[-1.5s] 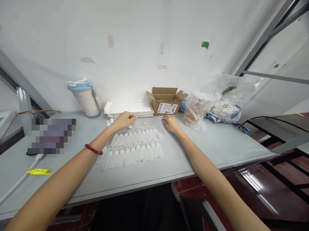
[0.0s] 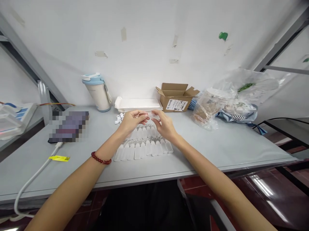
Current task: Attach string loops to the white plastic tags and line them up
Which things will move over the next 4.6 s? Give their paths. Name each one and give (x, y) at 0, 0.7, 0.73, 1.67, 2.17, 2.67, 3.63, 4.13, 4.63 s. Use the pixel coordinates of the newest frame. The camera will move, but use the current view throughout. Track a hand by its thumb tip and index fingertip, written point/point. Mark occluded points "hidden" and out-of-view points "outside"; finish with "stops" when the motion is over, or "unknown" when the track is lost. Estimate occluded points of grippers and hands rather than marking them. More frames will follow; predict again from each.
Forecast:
translucent needle-tip bottle: (150, 116) (151, 118) (151, 118) hidden hidden (151, 115) (144, 117) (150, 117) (156, 116)

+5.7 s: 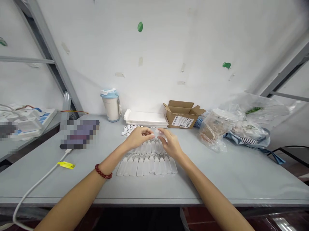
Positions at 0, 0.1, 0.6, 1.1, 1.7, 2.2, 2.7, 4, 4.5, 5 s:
left hand: (155, 135)/(154, 136) (155, 131)/(154, 133) (155, 134)/(154, 138) (156, 134)/(156, 137) (157, 133)/(154, 139) (157, 132)/(155, 138) (158, 135)/(156, 138) (155, 129)/(149, 139) (157, 135)/(156, 136) (157, 130)/(153, 142)
right hand: (160, 136)/(156, 129) (159, 137)/(155, 130) (160, 138)/(152, 133) (159, 137)/(154, 132) (160, 137)/(153, 134) (159, 137)/(155, 133) (159, 137)/(156, 134) (158, 135)/(159, 131) (162, 130)/(165, 139) (163, 131)/(160, 136)

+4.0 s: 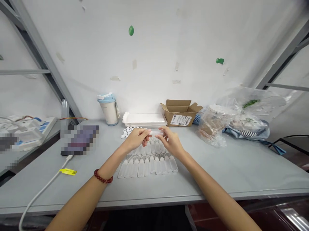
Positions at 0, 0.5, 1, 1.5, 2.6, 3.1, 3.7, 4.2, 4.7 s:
translucent needle-tip bottle: (156, 133) (157, 134) (157, 135) (159, 134) (170, 129) (171, 130) stops
translucent needle-tip bottle: hidden hidden hidden hidden (171, 146) (171, 146) (172, 144) (161, 136) (158, 137)
small white cap: hidden hidden hidden hidden (131, 132) (133, 132) (140, 132) (152, 137) (152, 136)
left hand: (152, 129)/(148, 140) (155, 136)/(154, 137) (155, 131)/(152, 143) (155, 133)/(152, 141) (131, 137)/(132, 136) (134, 133)/(134, 134) (141, 133)/(140, 135) (153, 137)/(152, 137) (155, 136)/(153, 137)
right hand: (156, 135)/(157, 132) (160, 130)/(163, 139) (160, 131)/(158, 136) (161, 129)/(164, 138) (173, 131)/(171, 127) (174, 130)/(173, 133) (174, 145)/(177, 144) (161, 139)/(159, 139) (158, 141)/(155, 141)

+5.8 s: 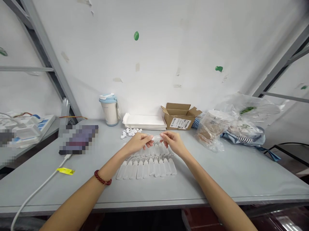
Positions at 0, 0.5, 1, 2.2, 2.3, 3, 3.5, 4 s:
translucent needle-tip bottle: (158, 139) (158, 137) (158, 138) (158, 138) (157, 137) (159, 138) (170, 128) (170, 133)
small white cap: (153, 138) (153, 137) (153, 138) (153, 138) (153, 137) (154, 138) (167, 126) (166, 133)
left hand: (155, 136)/(153, 144) (155, 134)/(153, 143) (155, 136)/(153, 143) (155, 135)/(153, 146) (155, 134)/(152, 145) (156, 140)/(155, 142) (129, 129)/(131, 131) (136, 136)/(138, 135)
right hand: (161, 133)/(161, 138) (161, 133)/(161, 137) (160, 133)/(161, 137) (160, 133)/(159, 137) (158, 136)/(158, 137) (159, 135)/(163, 143) (172, 127)/(171, 131) (174, 131)/(174, 134)

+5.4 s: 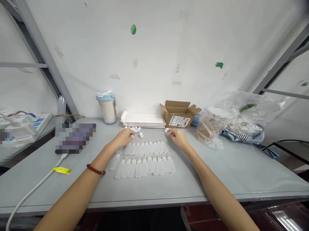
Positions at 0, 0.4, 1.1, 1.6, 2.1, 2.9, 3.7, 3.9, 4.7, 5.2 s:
translucent needle-tip bottle: (164, 148) (164, 148) (164, 148) (164, 148) (165, 147) (155, 136) stops
small white cap: (133, 133) (133, 133) (138, 132) (140, 134) (141, 136) (148, 135) stops
left hand: (132, 137)/(136, 137) (133, 136)/(135, 138) (139, 134)/(139, 135) (141, 136)/(140, 137) (142, 137)/(142, 138) (149, 138)/(150, 134) (151, 135)/(151, 137) (152, 137)/(152, 138) (154, 136)/(153, 140) (152, 133)/(148, 142)
right hand: (170, 134)/(167, 133) (172, 134)/(170, 131) (169, 136)/(168, 132) (167, 138)/(168, 139) (166, 146)/(170, 148) (153, 138)/(154, 139) (156, 133)/(156, 141) (156, 132)/(158, 142) (158, 130)/(157, 137) (155, 135)/(155, 136)

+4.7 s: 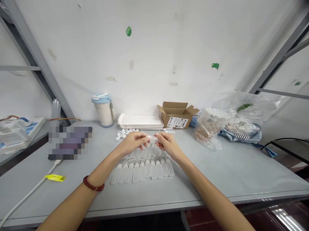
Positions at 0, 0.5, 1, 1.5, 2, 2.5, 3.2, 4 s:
translucent needle-tip bottle: (154, 139) (153, 138) (154, 138) (154, 138) (153, 138) (154, 137) (170, 124) (171, 135)
small white cap: (149, 138) (148, 137) (150, 137) (149, 137) (148, 137) (149, 137) (166, 123) (167, 135)
left hand: (151, 138)/(151, 142) (150, 135)/(146, 145) (151, 138)/(151, 140) (150, 134)/(149, 144) (150, 135)/(149, 143) (150, 138)/(148, 143) (134, 134)/(140, 133) unknown
right hand: (156, 132)/(155, 140) (152, 137)/(153, 139) (155, 133)/(157, 142) (156, 133)/(157, 138) (155, 133)/(157, 140) (155, 133)/(159, 141) (173, 123)/(172, 125) (174, 137)/(172, 135)

